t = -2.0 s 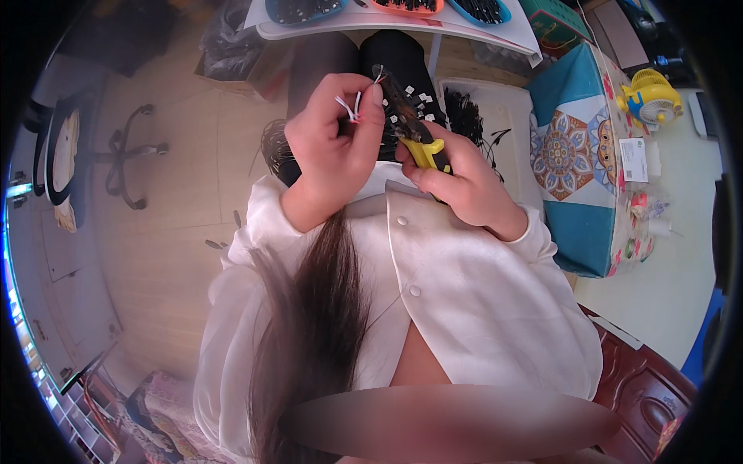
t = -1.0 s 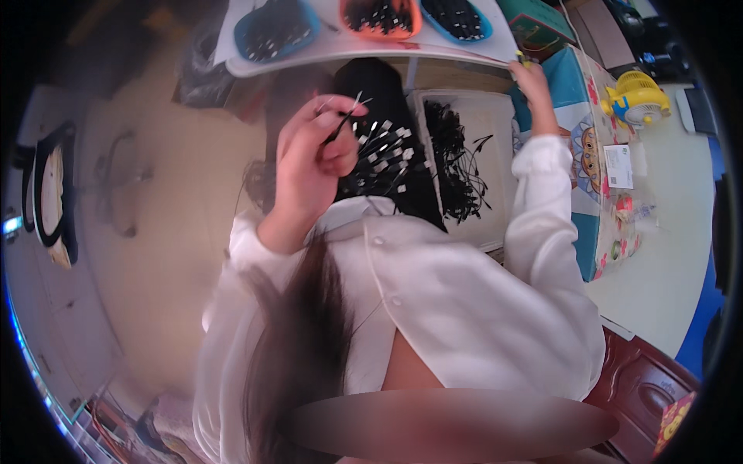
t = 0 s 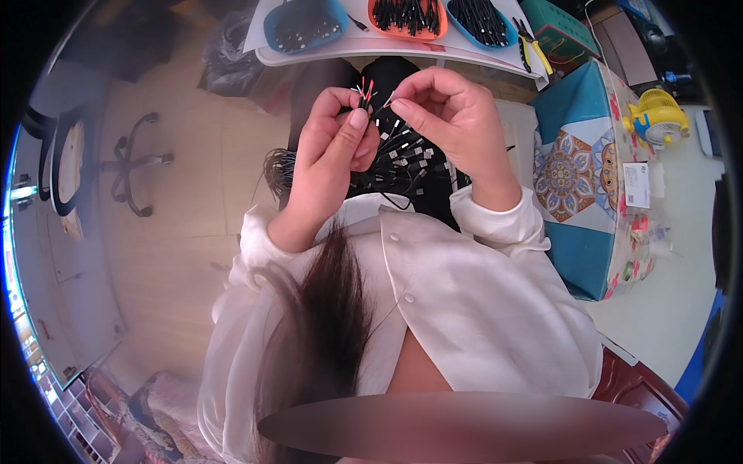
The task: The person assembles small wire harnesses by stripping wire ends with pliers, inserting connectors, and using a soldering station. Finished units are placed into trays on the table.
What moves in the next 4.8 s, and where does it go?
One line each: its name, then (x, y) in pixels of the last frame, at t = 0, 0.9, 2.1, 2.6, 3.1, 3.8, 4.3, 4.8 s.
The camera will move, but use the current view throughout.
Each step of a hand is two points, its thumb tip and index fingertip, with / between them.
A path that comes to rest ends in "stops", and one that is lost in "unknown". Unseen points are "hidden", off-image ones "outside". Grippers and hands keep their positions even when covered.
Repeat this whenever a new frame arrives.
bundle of black cables with red and white wire ends: (367, 109) (374, 140) (388, 159) (393, 167) (381, 154) (366, 166) (391, 134) (399, 133)
left hand: (360, 111)/(362, 108) (370, 144)/(386, 161) (382, 165)/(399, 177) (386, 172)/(404, 183) (382, 150)/(394, 153) (377, 139)/(396, 151) (399, 100)/(417, 109) (402, 141)/(412, 148)
right hand: (395, 107)/(395, 92) (399, 140)/(396, 123) (404, 148)/(391, 141) (400, 152)/(397, 152) (388, 142)/(389, 139) (397, 128)/(387, 130) (415, 87)/(399, 89) (413, 119)/(397, 113)

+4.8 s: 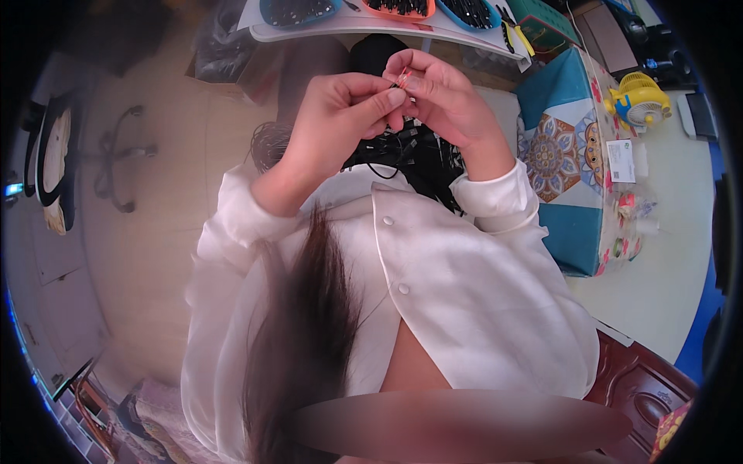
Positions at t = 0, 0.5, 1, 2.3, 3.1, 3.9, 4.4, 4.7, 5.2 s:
bundle of black cables with red and white wire ends: (395, 89) (390, 104) (356, 76) (373, 100) (381, 109) (377, 112) (366, 102) (372, 105) (376, 112)
left hand: (399, 94)/(407, 103) (392, 105)/(400, 114) (356, 75)/(363, 86) (371, 106)/(377, 106) (378, 116)/(384, 118) (372, 111)/(383, 117) (354, 101)/(368, 102) (359, 104)/(373, 104) (368, 111)/(380, 110)
right hand: (408, 77)/(391, 74) (388, 86)/(400, 99) (448, 10)/(435, 21) (410, 106)/(407, 83) (413, 110)/(412, 91) (401, 114)/(401, 101) (411, 107)/(410, 80) (396, 112)/(396, 89) (402, 113)/(405, 99)

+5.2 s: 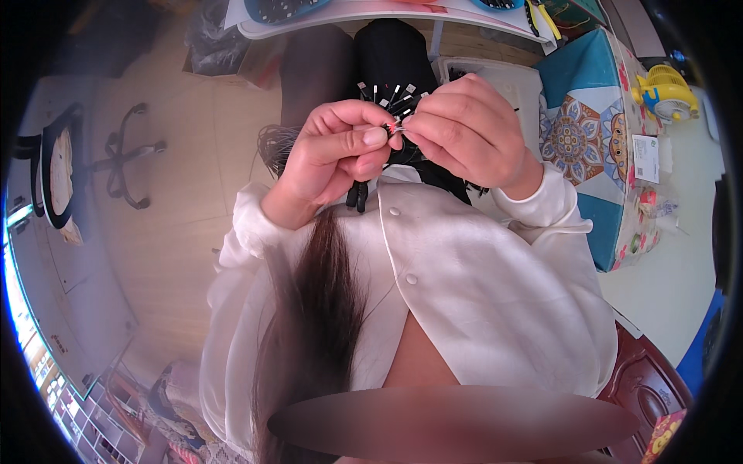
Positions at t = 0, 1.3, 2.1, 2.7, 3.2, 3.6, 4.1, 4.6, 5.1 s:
bundle of black cables with red and white wire ends: (384, 131) (397, 127) (391, 119) (396, 123) (370, 75) (347, 32) outside outside outside
left hand: (375, 131)/(389, 128) (394, 125)/(403, 122) (388, 118)/(401, 120) (393, 126)/(405, 127) (363, 75)/(377, 80) (343, 36)/(356, 39) outside outside outside
right hand: (413, 130)/(416, 119) (422, 115)/(411, 126) (423, 123)/(416, 112) (416, 127)/(419, 120) (398, 84)/(392, 53) (372, 42)/(375, 5) (390, 51)/(387, 43) (389, 67)/(387, 64) (389, 67)/(387, 63)

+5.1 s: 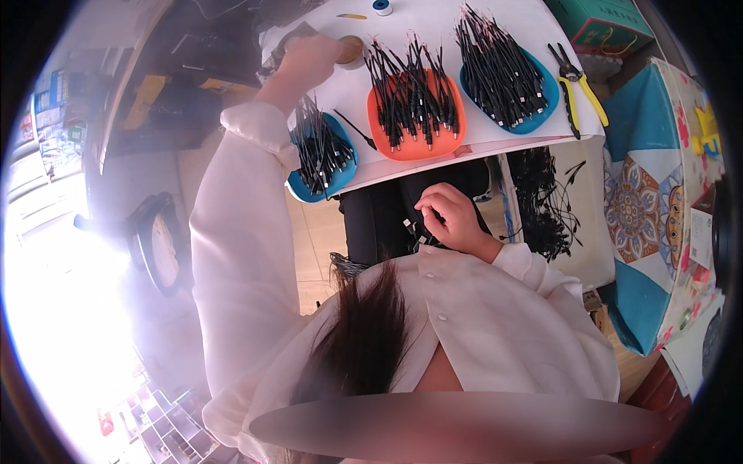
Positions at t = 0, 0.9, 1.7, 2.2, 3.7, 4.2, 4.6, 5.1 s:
bundle of black cables with red and white wire ends: (325, 58) (267, 76) (272, 74) (272, 72) (372, 346) (393, 323) (387, 321) (389, 314)
left hand: (319, 59)/(327, 56) (264, 61)/(271, 54) (269, 60)/(275, 57) (269, 57)/(273, 55) (370, 353)/(356, 307) (391, 322)/(374, 289) (389, 323)/(376, 286) (390, 317)/(379, 275)
right hand: (427, 209)/(425, 207) (427, 209)/(425, 207) (426, 209)/(424, 208) (427, 208)/(426, 206) (367, 342)/(354, 325) (372, 334)/(362, 323) (379, 314)/(366, 304) (382, 300)/(372, 287)

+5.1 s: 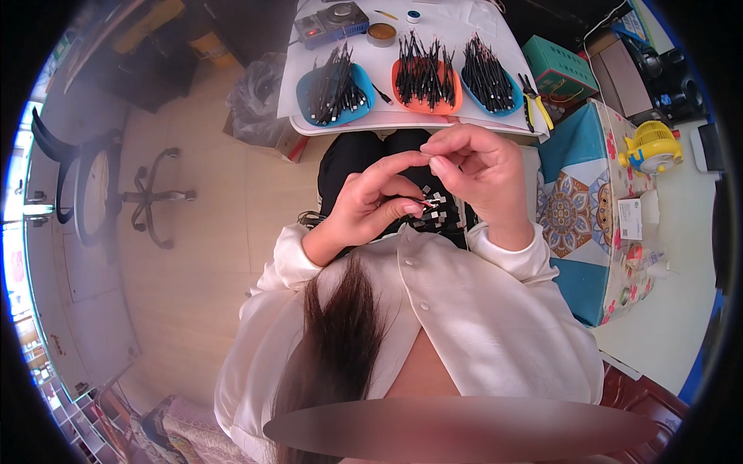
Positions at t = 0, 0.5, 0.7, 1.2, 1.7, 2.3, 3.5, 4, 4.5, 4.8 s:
bundle of black cables with red and white wire ends: (418, 203) (416, 200) (415, 199) (412, 189) (399, 138) (413, 154) (485, 181) hidden hidden hidden
left hand: (417, 209)/(419, 156) (419, 207)/(422, 155) (418, 205)/(421, 155) (413, 191)/(417, 147) (395, 140)/(405, 126) (412, 152)/(409, 140) (284, 43)/(283, 37) (293, 35)/(294, 24) (303, 34)/(298, 23) (308, 35)/(302, 27)
right hand: (435, 162)/(430, 147) (435, 161)/(430, 148) (434, 160)/(429, 148) (432, 151)/(423, 137) (409, 171)/(398, 162) (404, 188)/(392, 167) (479, 179)/(484, 182) (455, 171)/(455, 163) (458, 178)/(457, 174) (455, 181)/(456, 177)

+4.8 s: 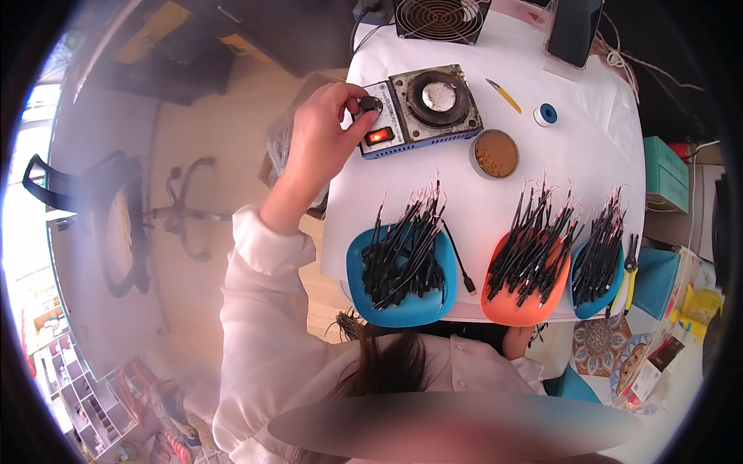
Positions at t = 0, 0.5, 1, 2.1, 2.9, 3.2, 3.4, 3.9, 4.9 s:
short black connector cable: hidden hidden hidden hidden hidden hidden (400, 245) (434, 332) (471, 345)
short black connector cable: hidden hidden hidden hidden hidden hidden hidden (542, 266) (477, 345)
left hand: (372, 115)/(363, 96) (369, 115)/(361, 98) (370, 115)/(360, 102) (281, 191)/(277, 184) (420, 254)/(416, 249) (417, 219)/(403, 215) (405, 222)/(397, 220) (452, 313)/(457, 310) (478, 342)/(478, 350)
right hand: (512, 311)/(515, 300) (515, 310)/(522, 296) (516, 310)/(520, 296) (515, 302)/(521, 288) (500, 346)/(501, 340) (531, 322)/(531, 315) (548, 265)/(552, 260) (545, 267)/(549, 264) (594, 231)/(599, 231)

